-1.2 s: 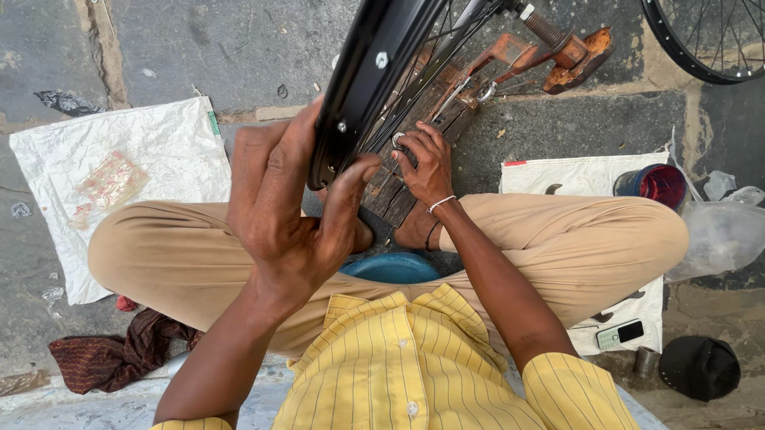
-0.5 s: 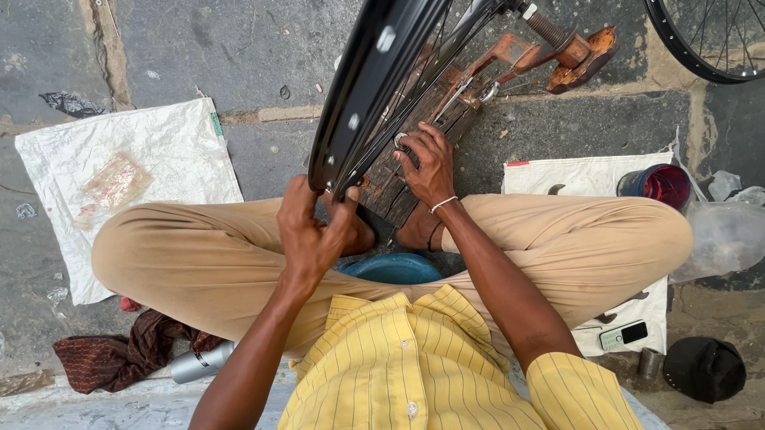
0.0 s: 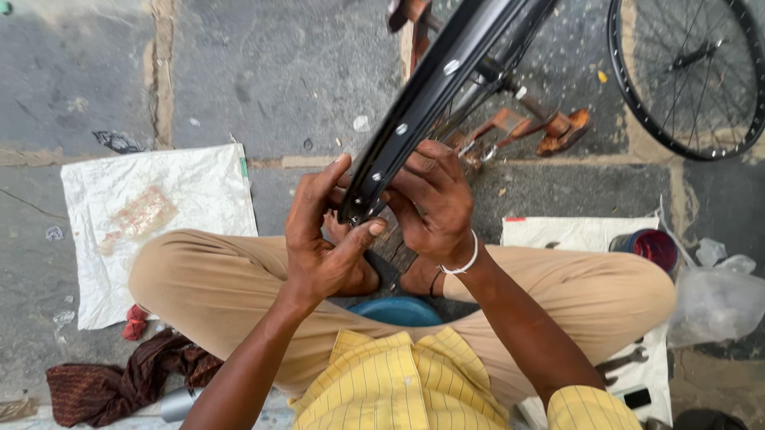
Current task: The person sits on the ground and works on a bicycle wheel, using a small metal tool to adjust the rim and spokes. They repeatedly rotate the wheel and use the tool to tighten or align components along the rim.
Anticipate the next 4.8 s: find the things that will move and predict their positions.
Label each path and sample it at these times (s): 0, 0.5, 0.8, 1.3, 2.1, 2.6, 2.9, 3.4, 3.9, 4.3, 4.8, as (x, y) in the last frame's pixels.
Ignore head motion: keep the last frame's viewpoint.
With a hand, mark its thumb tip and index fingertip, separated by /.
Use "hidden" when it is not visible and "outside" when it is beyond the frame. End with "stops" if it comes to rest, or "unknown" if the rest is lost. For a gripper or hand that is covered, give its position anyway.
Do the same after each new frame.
black spoked bicycle wheel: (452, 86) (506, 36) (510, 27) outside (437, 96) (510, 78) (507, 78) (505, 75) (506, 75) (506, 74) (500, 74)
left hand: (383, 223)/(347, 160) (413, 213)/(383, 154) (416, 212)/(381, 138) (470, 151)/(434, 66) (373, 139)/(364, 145) (392, 162)/(365, 176) (392, 165)/(362, 180) (393, 166)/(364, 180) stops
right hand: (385, 195)/(384, 173) (393, 176)/(396, 131) (377, 167)/(417, 128) (468, 127)/(485, 87) (440, 203)/(441, 207) (429, 210)/(429, 212) (431, 211)/(431, 212) (429, 210)/(429, 211) (431, 210)/(430, 213) (431, 210)/(430, 213) (412, 218)/(418, 217)

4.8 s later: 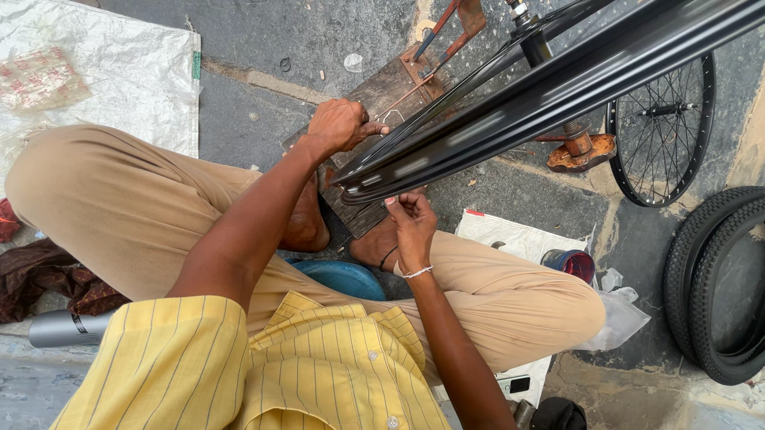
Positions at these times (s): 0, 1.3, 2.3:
black spoked bicycle wheel: (538, 91) (528, 83) (519, 90)
right hand: (389, 198)/(395, 199) (339, 197)/(357, 206) (340, 196)/(354, 201)

